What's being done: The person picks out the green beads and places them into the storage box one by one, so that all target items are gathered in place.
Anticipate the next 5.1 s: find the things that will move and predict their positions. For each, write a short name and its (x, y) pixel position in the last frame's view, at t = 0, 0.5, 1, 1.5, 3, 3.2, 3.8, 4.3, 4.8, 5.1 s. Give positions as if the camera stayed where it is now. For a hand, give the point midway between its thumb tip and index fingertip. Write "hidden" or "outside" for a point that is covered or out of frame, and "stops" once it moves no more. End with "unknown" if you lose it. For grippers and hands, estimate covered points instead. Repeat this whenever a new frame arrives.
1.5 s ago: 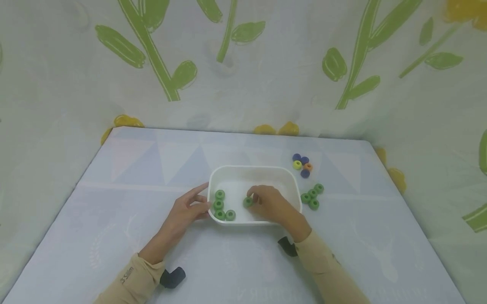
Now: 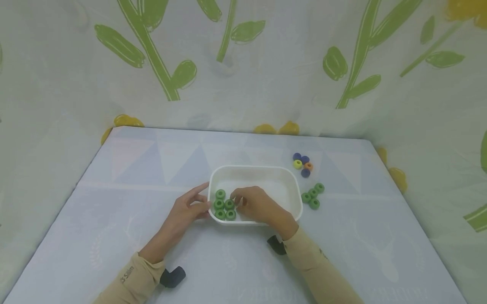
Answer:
green bead: (314, 203) (314, 203) hidden hidden (314, 204) (315, 204) (315, 200) (309, 192) (271, 192) (257, 201)
right hand: (232, 205) (238, 199) (272, 183) (310, 193) (313, 205) (313, 206) (313, 201) (305, 192) (270, 193) (255, 203)

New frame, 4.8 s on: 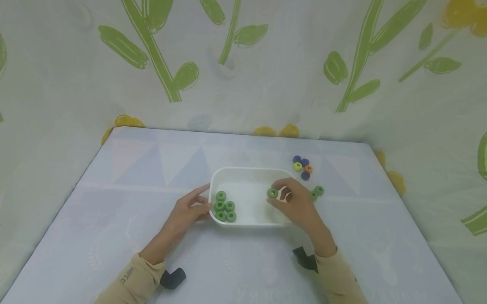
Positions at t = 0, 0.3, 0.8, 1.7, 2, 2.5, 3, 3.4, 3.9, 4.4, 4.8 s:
green bead: (272, 193) (258, 203) (252, 208) (233, 197) (230, 193) (226, 188) stops
right hand: (270, 195) (255, 204) (249, 211) (235, 201) (233, 201) (230, 195) (232, 195) (260, 189) (309, 189) (320, 190) (323, 191)

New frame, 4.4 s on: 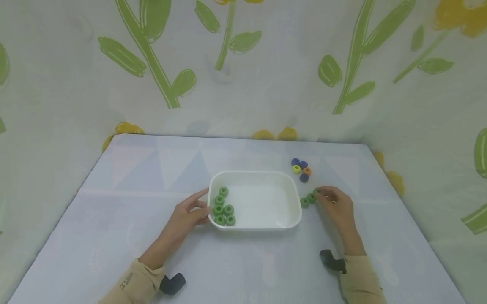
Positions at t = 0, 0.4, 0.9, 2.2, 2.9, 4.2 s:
green bead: (317, 193) (318, 193) (317, 192) (317, 190) (317, 187) (265, 186)
right hand: (318, 192) (321, 192) (320, 193) (318, 191) (318, 188) (264, 189)

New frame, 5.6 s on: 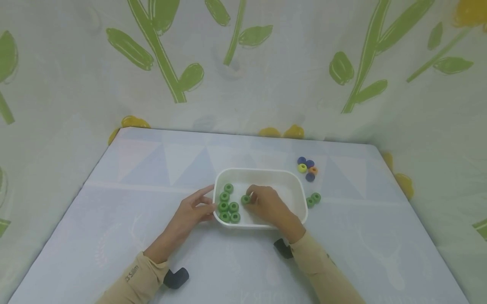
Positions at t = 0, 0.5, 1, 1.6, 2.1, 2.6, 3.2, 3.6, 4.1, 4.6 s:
green bead: (246, 199) (238, 198) stops
right hand: (244, 202) (241, 199) (238, 198) (238, 198) (239, 198) (255, 193) (306, 184) (314, 187) (316, 191) (319, 195)

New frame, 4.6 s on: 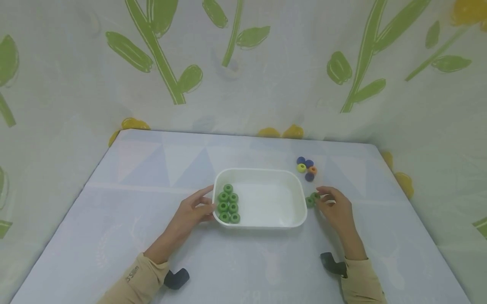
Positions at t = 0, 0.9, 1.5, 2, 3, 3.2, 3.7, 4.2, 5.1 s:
green bead: (315, 197) (315, 196) (314, 197) (314, 196) (315, 187) (313, 186) (288, 187) (265, 194) (257, 197)
right hand: (318, 195) (316, 197) (314, 197) (315, 198) (315, 189) (313, 187) (287, 189) (264, 197) (256, 199)

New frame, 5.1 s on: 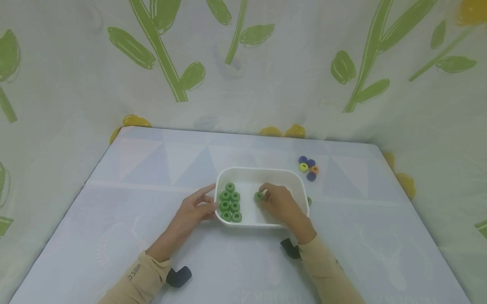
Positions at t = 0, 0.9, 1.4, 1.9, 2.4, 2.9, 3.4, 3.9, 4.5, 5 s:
green bead: (259, 196) (244, 192) (241, 189) stops
right hand: (258, 199) (247, 194) (243, 193) (239, 192) (240, 189) (262, 187) (301, 188) (310, 191) (309, 197) (310, 201)

